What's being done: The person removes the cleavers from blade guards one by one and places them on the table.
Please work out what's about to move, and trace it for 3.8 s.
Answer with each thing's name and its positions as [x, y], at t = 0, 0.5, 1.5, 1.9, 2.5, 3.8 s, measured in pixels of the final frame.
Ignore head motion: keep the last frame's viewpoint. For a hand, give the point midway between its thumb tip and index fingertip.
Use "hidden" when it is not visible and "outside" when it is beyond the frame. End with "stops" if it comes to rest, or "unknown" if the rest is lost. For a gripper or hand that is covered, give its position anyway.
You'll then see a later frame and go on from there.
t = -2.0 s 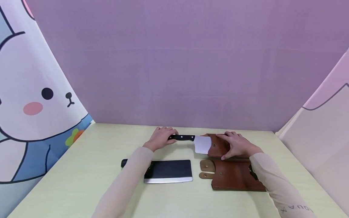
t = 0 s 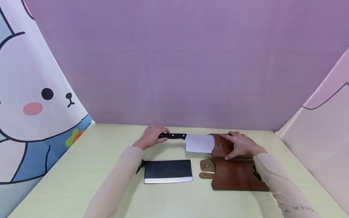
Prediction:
silver cleaver with black riveted handle: [192, 142] [189, 142] [185, 143] [184, 142] [180, 140] [170, 140]
brown leather blade guard: [228, 146] [229, 146] [232, 147] [233, 147] [236, 146] [231, 144]
left hand: [167, 137] [164, 136] [161, 137] [159, 136] [156, 135] [145, 136]
right hand: [222, 147] [223, 147] [225, 148] [227, 147] [230, 147] [224, 146]

